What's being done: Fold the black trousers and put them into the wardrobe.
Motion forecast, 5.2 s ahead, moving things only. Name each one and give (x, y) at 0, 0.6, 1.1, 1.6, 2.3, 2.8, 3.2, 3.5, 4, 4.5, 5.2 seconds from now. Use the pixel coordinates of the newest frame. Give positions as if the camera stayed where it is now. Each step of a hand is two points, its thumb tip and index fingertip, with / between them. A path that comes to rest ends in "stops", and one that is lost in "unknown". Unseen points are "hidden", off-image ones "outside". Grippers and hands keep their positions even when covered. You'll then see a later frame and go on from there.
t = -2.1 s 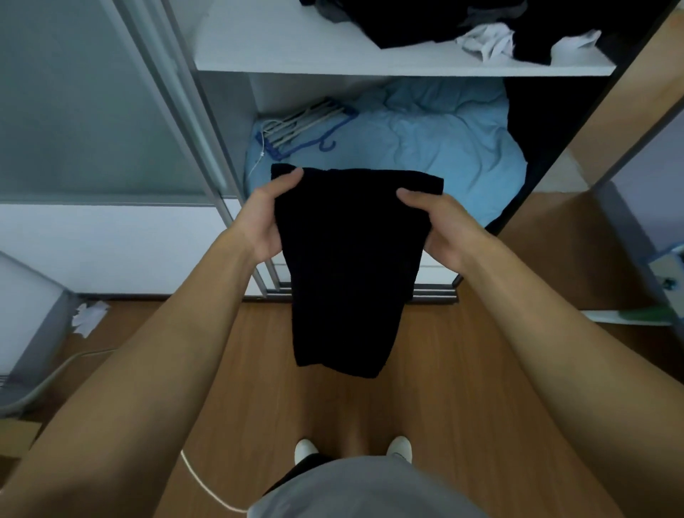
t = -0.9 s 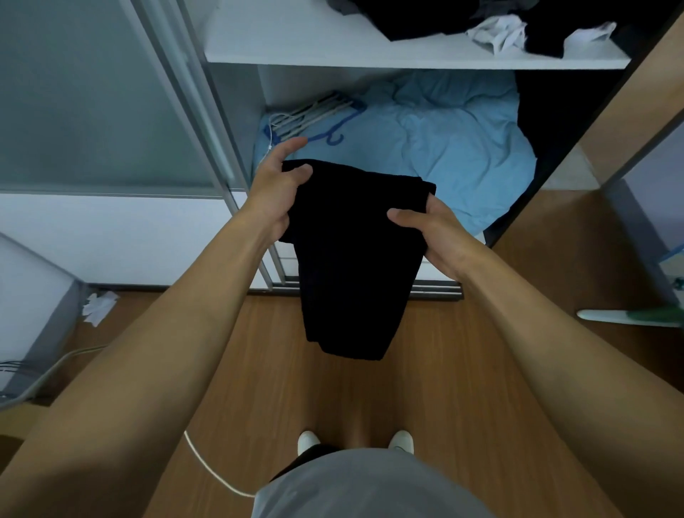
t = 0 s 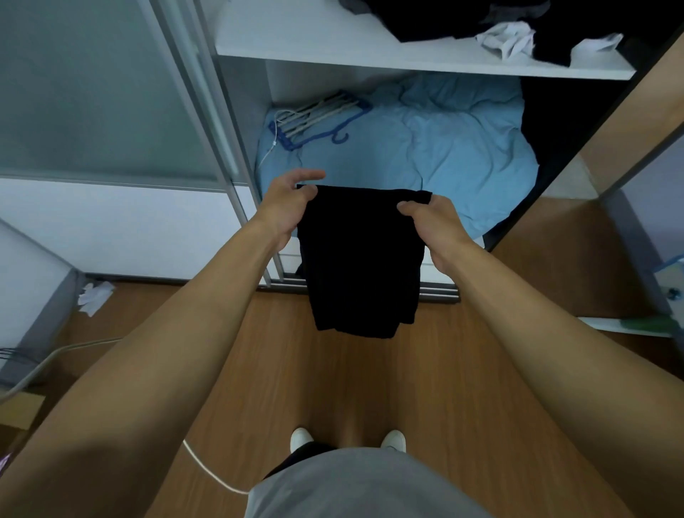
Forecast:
black trousers: (361, 256) (361, 256) (363, 256) (383, 226) (381, 201) (380, 194) (369, 236) (351, 241) (343, 252) (316, 254) (307, 193)
left hand: (311, 191)/(324, 176) (319, 191)/(335, 177) (331, 207)/(322, 191) (371, 137)/(366, 140) (319, 178)/(308, 189) (283, 175)/(330, 195) (338, 180)/(344, 178) (315, 168)/(312, 179) (329, 193)/(323, 167) (313, 182)/(311, 152) (274, 149)/(270, 130)
right hand: (401, 206)/(394, 203) (400, 231)/(403, 202) (409, 203)/(408, 194) (409, 200)/(412, 194) (425, 135)/(391, 148) (437, 125)/(404, 134) (453, 137)/(407, 157) (397, 193)/(390, 195) (398, 200)/(416, 203) (331, 233)/(339, 221) (301, 146)/(323, 142)

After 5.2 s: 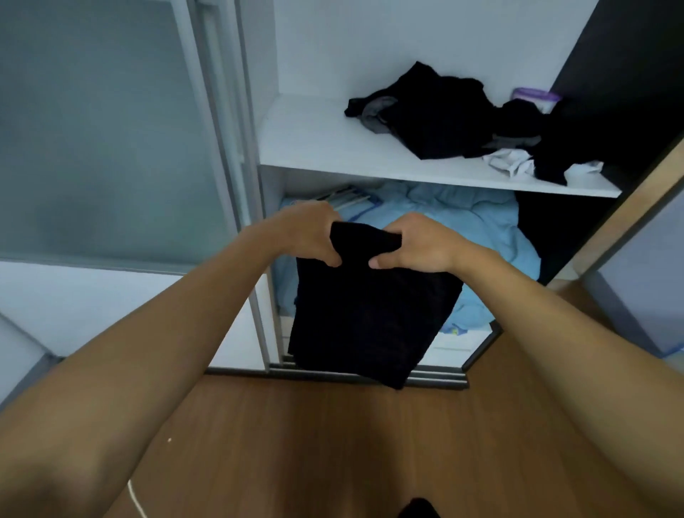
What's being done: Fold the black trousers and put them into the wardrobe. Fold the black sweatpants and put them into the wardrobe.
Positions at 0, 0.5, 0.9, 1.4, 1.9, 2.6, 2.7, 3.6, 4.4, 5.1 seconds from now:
black trousers: (363, 304) (352, 89) (345, 114) (325, 140) (291, 128) (296, 125) stops
black sweatpants with striped mark: (436, 112) (436, 112) (436, 112) (436, 112) (436, 112) (436, 112) (436, 112) (442, 142) (426, 137) (355, 230)
left hand: (338, 265)/(334, 247) (322, 48)/(326, 36) (322, 128)/(320, 111) (305, 122)/(286, 106) (321, 112)/(325, 91) (407, 83)/(402, 96) (411, 69)/(408, 84) (426, 149)/(446, 146) (406, 107)/(411, 93) (349, 174)/(361, 164)
right hand: (368, 265)/(390, 263) (398, 72)/(395, 68) (362, 146)/(357, 133) (341, 130)/(348, 118) (362, 97)/(359, 97) (445, 97)/(439, 99) (436, 101)/(433, 102) (453, 107)/(451, 120) (472, 99)/(467, 115) (376, 157)/(371, 174)

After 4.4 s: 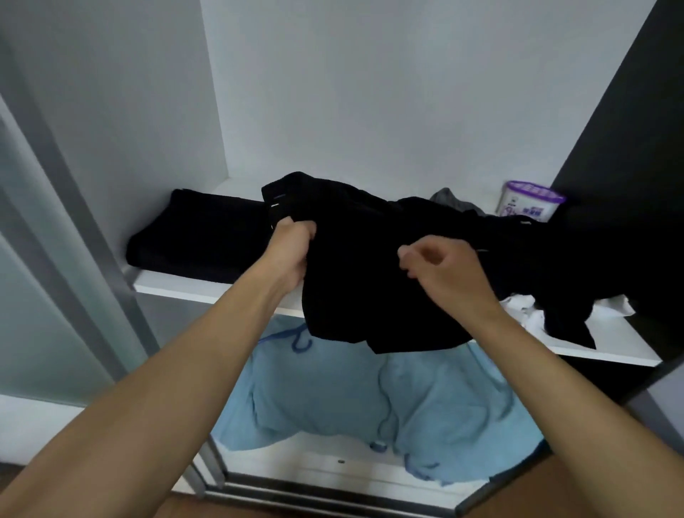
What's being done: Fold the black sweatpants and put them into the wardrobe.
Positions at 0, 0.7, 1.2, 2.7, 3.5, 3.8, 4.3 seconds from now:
black sweatpants with striped mark: (363, 267) (222, 421) outside outside outside outside outside
left hand: (317, 240)/(326, 221) (181, 372)/(212, 349) (224, 429)/(243, 441) outside outside outside outside
right hand: (400, 250)/(398, 267) (250, 326)/(251, 343) outside/(252, 488) outside outside outside outside

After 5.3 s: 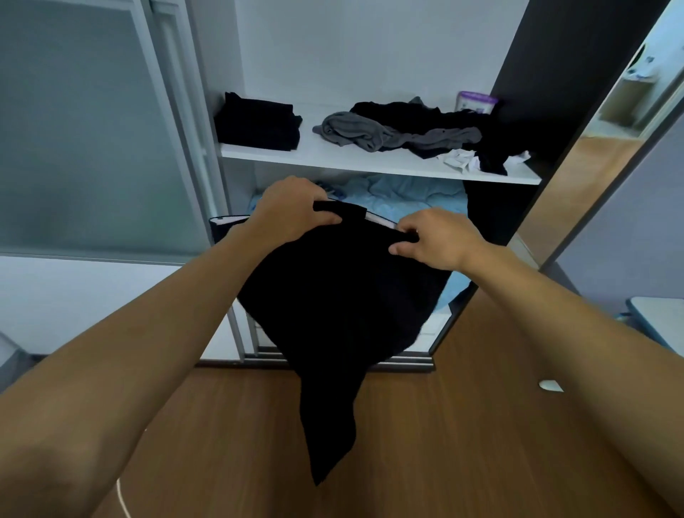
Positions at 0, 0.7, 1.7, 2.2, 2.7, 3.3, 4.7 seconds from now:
black sweatpants with striped mark: (337, 304) (338, 292) (306, 297) (339, 288) (377, 292) (346, 325) (350, 349)
left hand: (342, 216)/(322, 217) (277, 232)/(284, 238) (293, 214)/(304, 222) (307, 218)/(295, 201) (350, 210)/(346, 200) (315, 233)/(324, 244) (305, 281)/(328, 289)
right hand: (387, 245)/(399, 241) (399, 235)/(388, 231) (356, 260)/(373, 266) (374, 209)/(356, 183) (416, 215)/(410, 217) (398, 268)/(390, 266) (397, 306)/(384, 303)

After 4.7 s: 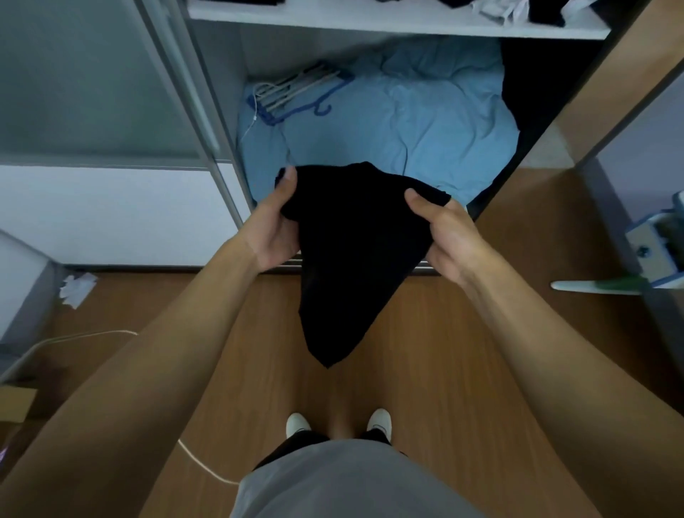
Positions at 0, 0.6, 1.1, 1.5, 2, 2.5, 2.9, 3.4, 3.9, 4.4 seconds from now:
black sweatpants with striped mark: (351, 246) (351, 258) (358, 268) (346, 259) (338, 278) (348, 268) (368, 257) (349, 219) (291, 249) (284, 251)
left hand: (294, 167)/(325, 180) (326, 176)/(336, 195) (339, 208)/(349, 208) (311, 194)/(322, 201) (301, 197)/(304, 188) (331, 231)/(329, 203) (333, 209)/(342, 195) (332, 114)/(338, 122) (250, 206)/(209, 189) (243, 234)/(253, 227)
right hand: (404, 194)/(390, 193) (394, 215)/(385, 209) (399, 215)/(391, 210) (388, 217)/(380, 218) (382, 235)/(379, 228) (394, 231)/(391, 241) (392, 203)/(384, 197) (376, 204)/(376, 188) (298, 174)/(278, 188) (323, 183)/(297, 186)

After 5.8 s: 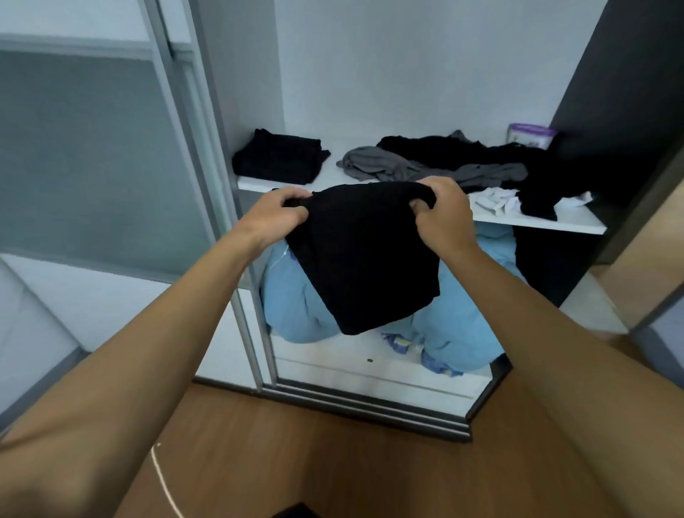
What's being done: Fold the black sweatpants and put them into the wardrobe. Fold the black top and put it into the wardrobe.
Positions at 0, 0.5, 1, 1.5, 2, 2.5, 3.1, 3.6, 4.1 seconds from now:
black sweatpants with striped mark: (367, 251) (342, 181) (337, 92) (290, 105) (274, 158) (281, 160) (283, 159) (268, 154) (268, 154)
black top: (447, 151) (447, 151) (447, 151) (447, 151) (447, 151) (447, 151) (447, 151) (447, 151) (432, 119)
left hand: (304, 215)/(321, 201) (335, 139)/(328, 135) (327, 75)/(317, 79) (293, 80)/(305, 81) (302, 148)/(295, 139) (288, 127)/(296, 123) (287, 141)/(283, 137) (371, 131)/(371, 126) (393, 155)/(383, 134)
right hand: (417, 201)/(411, 190) (351, 100)/(344, 96) (385, 64)/(354, 92) (313, 64)/(298, 68) (311, 145)/(311, 148) (327, 143)/(328, 145) (308, 147)/(314, 142) (408, 143)/(418, 135) (426, 135)/(427, 149)

